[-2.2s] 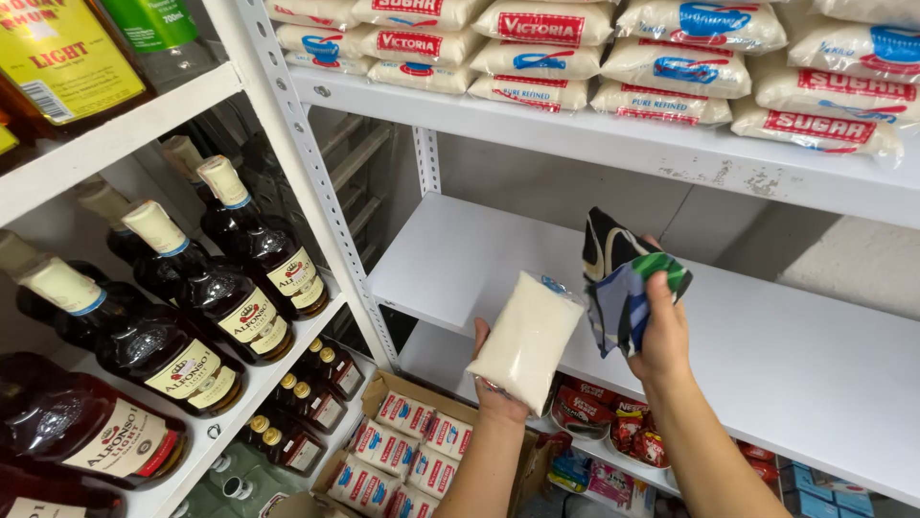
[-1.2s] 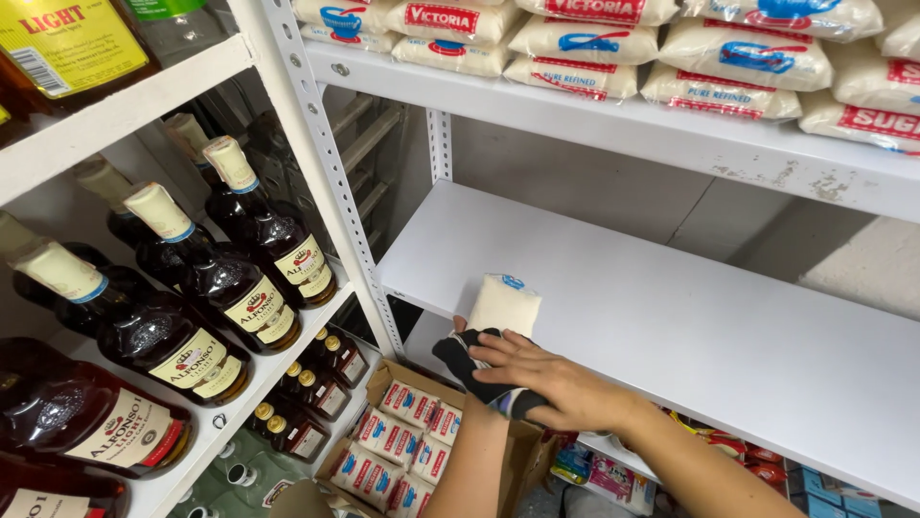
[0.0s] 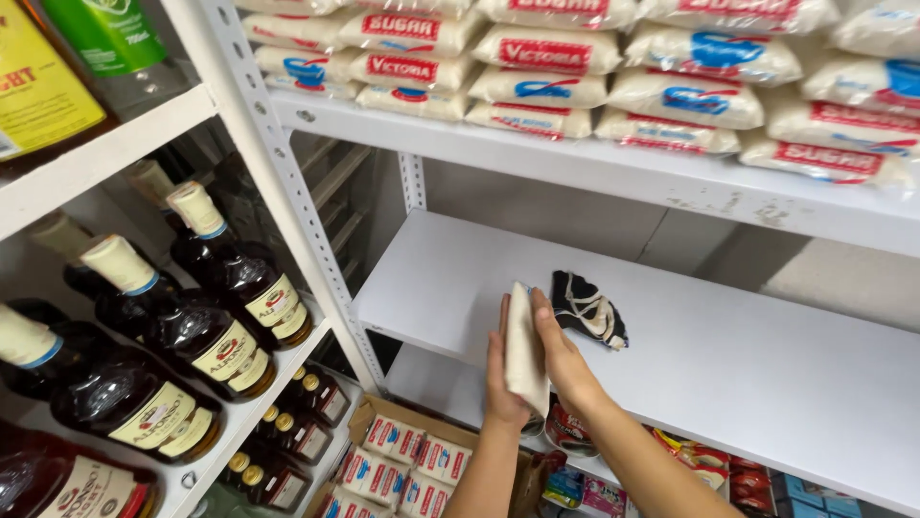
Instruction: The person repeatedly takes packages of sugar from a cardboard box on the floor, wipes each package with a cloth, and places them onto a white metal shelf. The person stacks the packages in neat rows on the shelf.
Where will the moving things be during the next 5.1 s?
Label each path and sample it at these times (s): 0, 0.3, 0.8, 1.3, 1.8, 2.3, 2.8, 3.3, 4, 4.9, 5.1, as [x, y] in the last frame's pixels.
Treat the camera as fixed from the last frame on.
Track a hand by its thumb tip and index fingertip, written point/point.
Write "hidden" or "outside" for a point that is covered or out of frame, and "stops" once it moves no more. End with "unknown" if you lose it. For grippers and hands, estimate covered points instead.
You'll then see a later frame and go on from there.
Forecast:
Victoria sugar package: [525, 348] [622, 345] [745, 404] [897, 476] outside outside outside outside outside outside outside
left hand: [488, 331]/[512, 295] [639, 331]/[606, 271] [687, 372]/[678, 352] [796, 412]/[763, 369] outside outside outside outside outside outside outside
right hand: [540, 311]/[534, 293] [654, 322]/[600, 290] [773, 374]/[726, 336] [842, 412]/[824, 379] outside outside outside outside outside [886, 85]/[862, 49] [870, 92]/[853, 51]

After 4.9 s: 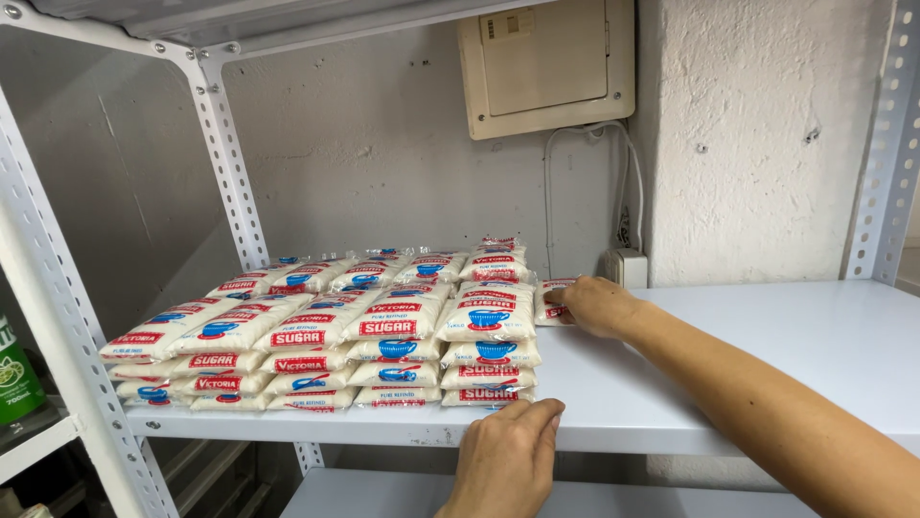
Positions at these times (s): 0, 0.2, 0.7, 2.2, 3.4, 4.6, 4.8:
left hand: [552, 421]/[557, 408] [552, 420]/[554, 410] [542, 437]/[550, 415] outside outside outside outside
right hand: [560, 319]/[545, 300] [556, 323]/[542, 301] [580, 360]/[569, 349] outside outside outside outside

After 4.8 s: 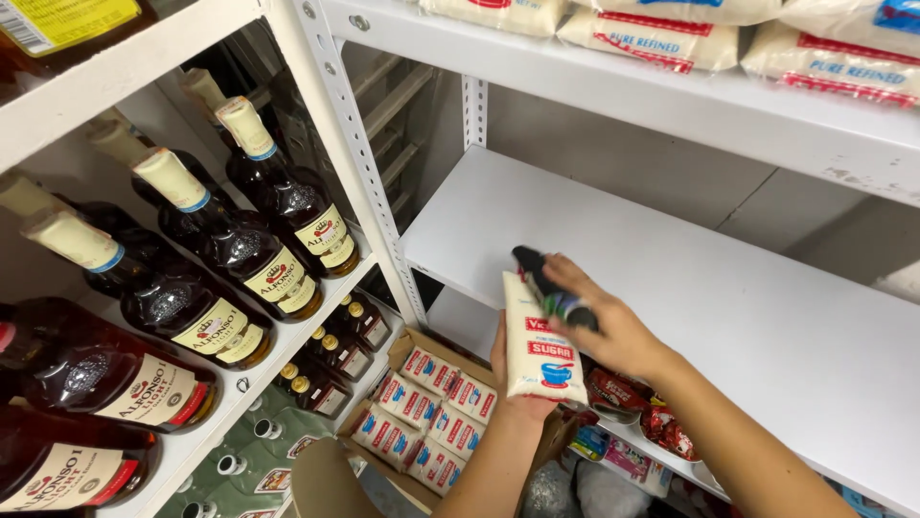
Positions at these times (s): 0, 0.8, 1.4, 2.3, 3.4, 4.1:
dark patterned cloth: [553, 292] [607, 316] [613, 361] [599, 297] [591, 281] [683, 287]
Victoria sugar package: [543, 342] [543, 315] [586, 339] [569, 355] [544, 341] [568, 338]
left hand: [503, 311]/[535, 293] [505, 289]/[545, 275] [518, 306]/[535, 290] [524, 314]/[573, 293] [506, 308]/[549, 287] [522, 304]/[573, 274]
right hand: [552, 327]/[546, 267] [624, 298]/[606, 296] [652, 325]/[597, 304] [586, 323]/[606, 266] [620, 315]/[583, 270] [581, 293]/[582, 265]

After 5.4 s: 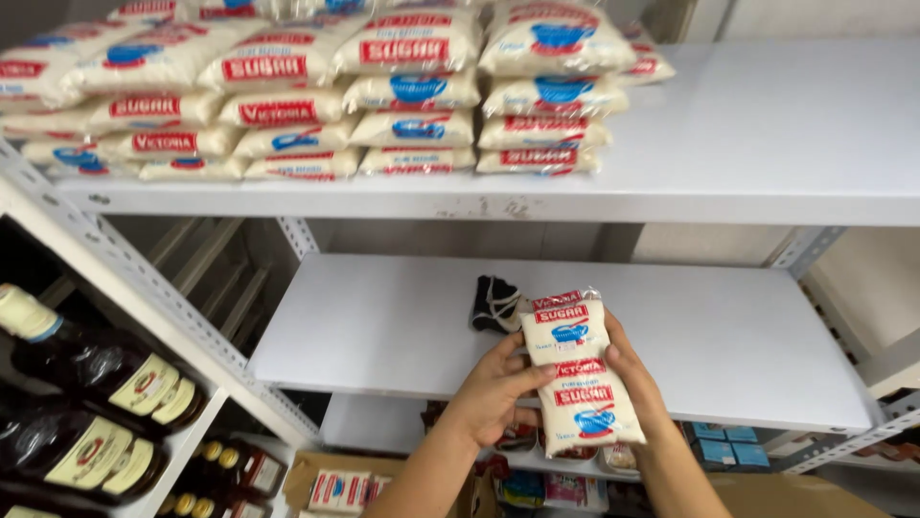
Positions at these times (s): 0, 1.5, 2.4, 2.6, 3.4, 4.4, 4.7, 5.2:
Victoria sugar package: [578, 371] outside outside outside [621, 34] outside hidden hidden
left hand: [553, 367]/[542, 331] outside outside outside outside [602, 210]/[621, 180] [476, 340]/[482, 318] [326, 508]/[328, 481]
right hand: [614, 348]/[596, 310] outside [608, 28]/[628, 23] [610, 23]/outside [554, 51]/[562, 17] [654, 217]/[626, 183] [519, 355]/[494, 332] [379, 474]/[369, 469]

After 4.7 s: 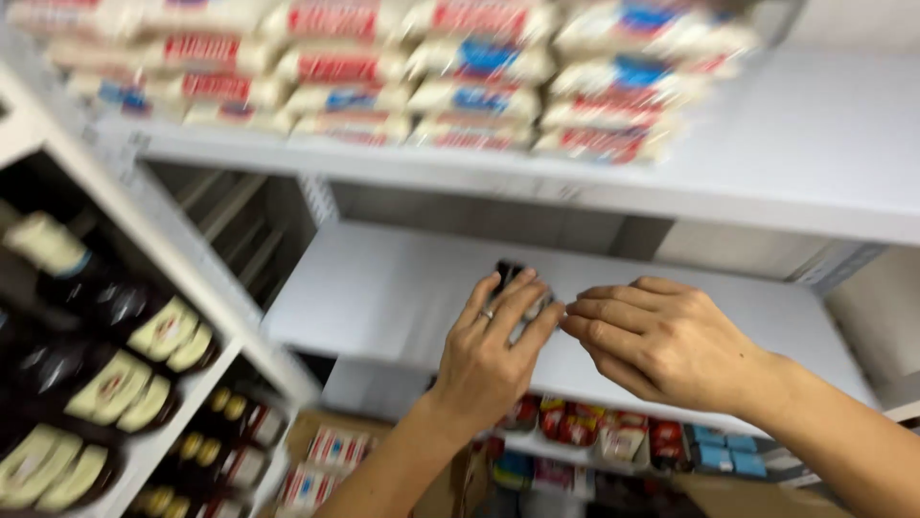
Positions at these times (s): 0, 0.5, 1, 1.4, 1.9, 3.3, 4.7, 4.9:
dark patterned cloth: [517, 285] [517, 285] hidden hidden hidden [495, 296] [415, 353] [476, 344]
Victoria sugar package: hidden hidden [324, 491] [324, 491] [321, 493] [408, 388] [441, 369] [445, 366]
left hand: [543, 325]/[553, 303] [345, 472]/[350, 447] outside outside outside [351, 380]/[393, 343] [403, 356]/[436, 335] [406, 349]/[443, 327]
right hand: [591, 344]/[569, 318] [400, 447]/[389, 440] [360, 508]/[354, 492] [335, 499]/[333, 468] [330, 497]/[338, 473] [481, 327]/[492, 272] [414, 380]/[418, 331] [472, 336]/[479, 316]

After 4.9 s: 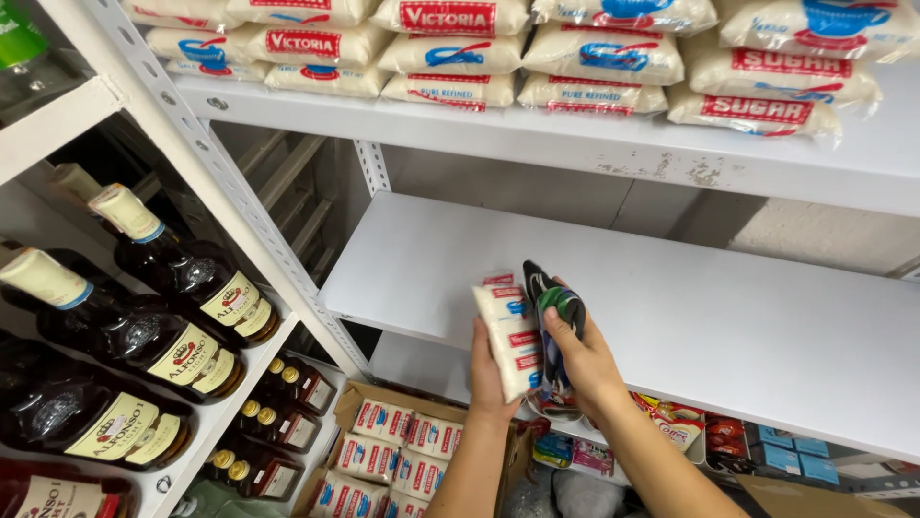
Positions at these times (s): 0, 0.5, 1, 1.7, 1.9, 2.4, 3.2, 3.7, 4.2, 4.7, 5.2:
dark patterned cloth: [555, 319] [560, 335] [615, 305] [537, 318] [489, 382] [549, 314] [631, 297] stops
Victoria sugar package: [510, 338] [555, 339] [522, 351] [533, 371] [522, 337] [524, 362] [540, 352] [646, 357] [715, 373] [797, 399] outside
left hand: [475, 321]/[511, 298] [472, 297]/[475, 280] [472, 326]/[522, 301] [509, 326]/[542, 317] [475, 334]/[517, 315] [494, 331]/[531, 319] [523, 323]/[552, 306] [623, 325]/[593, 296] [701, 361]/[684, 324] [788, 380]/[745, 327] outside
right hand: [550, 310]/[551, 289] [613, 327]/[566, 309] [629, 306]/[613, 285] [528, 343]/[539, 295] [513, 425]/[483, 365] [567, 346]/[546, 308] [551, 317]/[552, 289] [728, 354]/[654, 319] [822, 353]/[754, 304] [885, 407]/[888, 336] outside

